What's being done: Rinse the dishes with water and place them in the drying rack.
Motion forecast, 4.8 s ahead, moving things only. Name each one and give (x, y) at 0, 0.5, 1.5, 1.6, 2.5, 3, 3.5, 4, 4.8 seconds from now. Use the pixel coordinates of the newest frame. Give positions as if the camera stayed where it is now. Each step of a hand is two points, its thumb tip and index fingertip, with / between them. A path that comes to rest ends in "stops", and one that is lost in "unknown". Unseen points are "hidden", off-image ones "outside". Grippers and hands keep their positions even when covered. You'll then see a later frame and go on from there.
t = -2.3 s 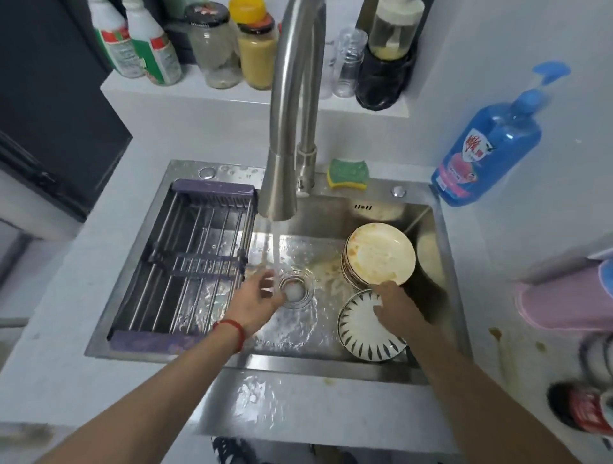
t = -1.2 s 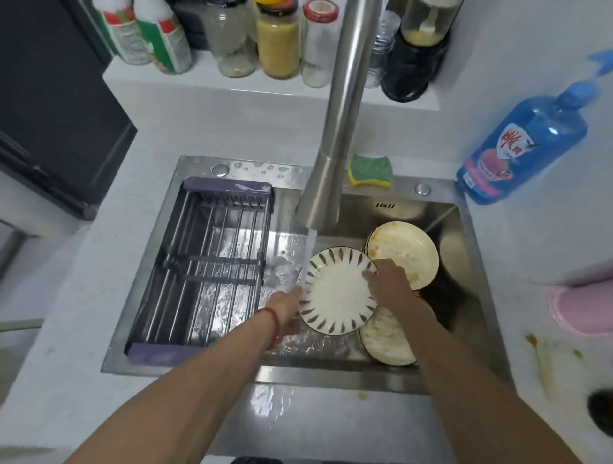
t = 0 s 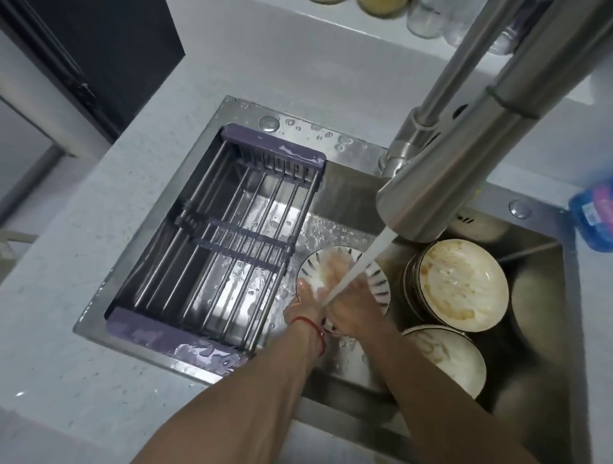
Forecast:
white bowl with blue leaf pattern: (343, 289) (334, 276) (332, 295) (327, 292) (341, 323) (338, 306) (343, 292) (344, 283) (344, 290)
left hand: (302, 277)/(321, 302) (298, 277)/(316, 292) (300, 281)/(305, 299) (296, 280)/(301, 297) (345, 316)/(329, 297) (317, 273)/(301, 293) (301, 266)/(322, 289) (301, 258)/(318, 282) (300, 259)/(312, 296)
right hand: (320, 294)/(324, 270) (295, 284)/(291, 254) (340, 286)/(344, 283) (336, 286)/(338, 283) (309, 274)/(310, 277) (361, 272)/(355, 286) (325, 326)/(331, 316) (340, 311)/(342, 280) (344, 322)/(336, 287)

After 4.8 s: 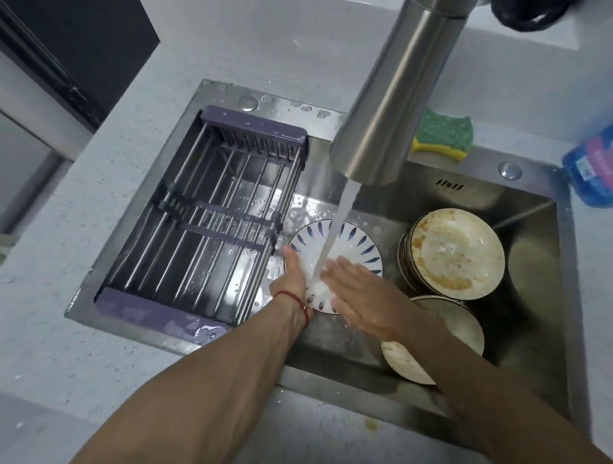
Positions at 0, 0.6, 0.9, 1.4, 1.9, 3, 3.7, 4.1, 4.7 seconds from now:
white bowl with blue leaf pattern: (334, 265) (334, 265) (344, 253) (338, 277) (335, 297) (294, 200) (179, 158) (174, 157) (172, 156)
left hand: (288, 237)/(306, 276) (293, 243)/(302, 260) (323, 225)/(318, 239) (344, 276)/(323, 260) (343, 269)/(334, 250) (288, 185)/(258, 161) (179, 150)/(149, 128) (177, 148)/(126, 105) (335, 326)/(353, 334)
right hand: (335, 296)/(327, 264) (354, 294)/(329, 270) (333, 279)/(342, 270) (344, 234)/(354, 243) (309, 234)/(309, 235) (338, 224)/(320, 225) (335, 252)/(327, 253) (379, 270)/(371, 278) (451, 329)/(439, 300)

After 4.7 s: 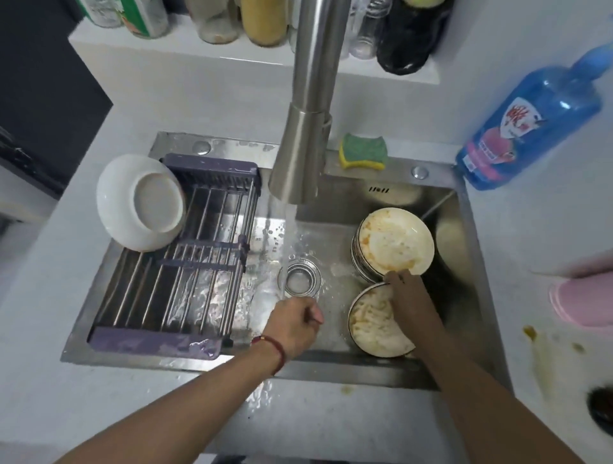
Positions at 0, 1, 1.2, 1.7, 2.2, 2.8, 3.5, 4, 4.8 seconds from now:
white ribbed bowl with dark rim: (385, 320) (295, 268) (302, 268) (307, 272) (303, 268) (303, 274) (302, 272) (283, 268) (301, 285)
left hand: (307, 321)/(322, 324) (251, 265)/(266, 273) (256, 267)/(267, 277) (265, 272)/(272, 273) (259, 257)/(270, 270) (270, 266)/(280, 279) (292, 264)/(292, 274) (293, 266)/(270, 269) (303, 275)/(287, 263)
right hand: (403, 306)/(389, 285) (271, 290)/(256, 268) (275, 283)/(263, 271) (305, 274)/(316, 261) (329, 292)/(320, 275) (330, 313)/(304, 287) (320, 253)/(328, 257) (296, 265)/(312, 251) (293, 237)/(295, 251)

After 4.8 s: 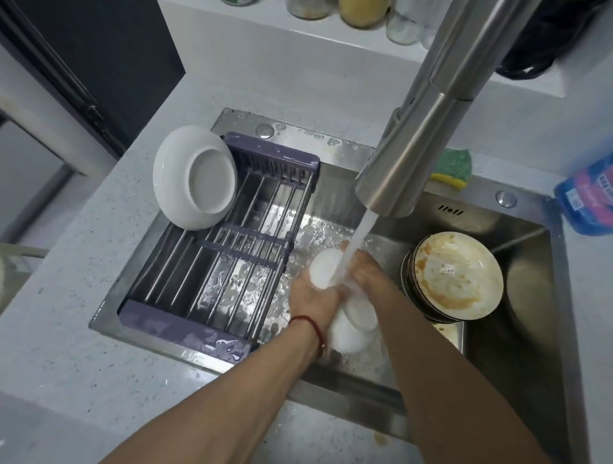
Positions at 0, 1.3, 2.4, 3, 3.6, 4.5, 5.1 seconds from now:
white ribbed bowl with dark rim: (345, 300) (356, 277) (342, 273) (346, 279) (352, 282) (352, 286) (352, 289)
left hand: (348, 289)/(332, 271) (310, 257)/(330, 271) (296, 260)/(318, 283) (301, 246)/(316, 275) (340, 248)/(318, 256) (345, 290)/(340, 271) (362, 292)/(345, 262)
right hand: (341, 243)/(339, 258) (352, 277)/(364, 258) (301, 285)/(293, 263) (332, 324)/(318, 295) (351, 278)/(352, 266) (316, 249)/(324, 250) (365, 230)/(355, 245)

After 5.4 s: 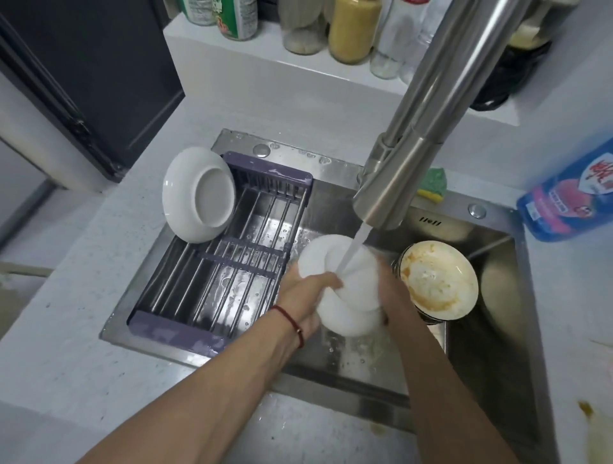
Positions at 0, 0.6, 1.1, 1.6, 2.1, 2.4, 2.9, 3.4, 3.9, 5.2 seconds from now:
white ribbed bowl with dark rim: (343, 285) (331, 266) (220, 182) (216, 200) (208, 198) stops
white bowl with dark rim: (439, 280) (439, 280) (439, 280) (439, 280) (439, 280) (440, 278) (444, 278) (372, 280) (357, 285) (340, 288)
left hand: (345, 288)/(326, 257) (334, 262)/(314, 233) (225, 177)/(202, 150) (233, 187)/(201, 161) (214, 186)/(196, 164) (227, 223)/(233, 196) (327, 333)/(348, 342) (335, 282)/(339, 295) (309, 262)/(330, 284) (298, 269)/(309, 283)
right hand: (380, 256)/(371, 275) (365, 260)/(352, 268) (338, 256)/(320, 265) (341, 277)/(329, 282) (406, 298)/(405, 299) (430, 302)/(448, 316) (440, 307)/(450, 310) (402, 309)/(402, 300) (320, 293)/(314, 274) (354, 301)/(361, 289)

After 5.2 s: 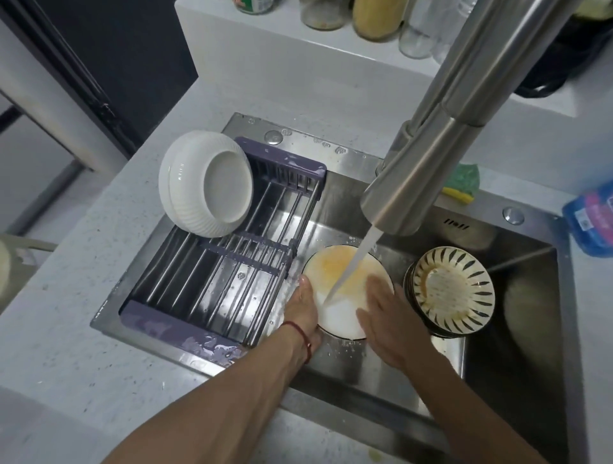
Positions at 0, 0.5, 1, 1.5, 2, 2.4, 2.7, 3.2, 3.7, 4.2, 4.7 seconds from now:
white bowl with dark rim: (348, 292) (355, 287) (348, 298) (326, 295) (315, 302) (335, 311) (340, 315) (356, 299) (346, 292) (360, 294) (356, 291)
left hand: (304, 267)/(317, 282) (304, 251)/(323, 281) (330, 276)/(313, 272) (329, 282)/(312, 297) (332, 301)/(306, 297) (343, 288)/(325, 282) (347, 295)/(338, 286) (336, 275)/(319, 270) (304, 264)/(317, 277) (309, 267)/(326, 284) (313, 265)/(325, 284)
right hand: (362, 307)/(372, 293) (365, 334)/(349, 300) (350, 290)/(352, 285) (330, 295)/(365, 282) (327, 282)/(333, 279) (307, 272)/(307, 261) (311, 262)/(306, 269) (372, 279)/(371, 279) (344, 294)/(355, 275) (335, 289)/(351, 258) (323, 288)/(336, 270)

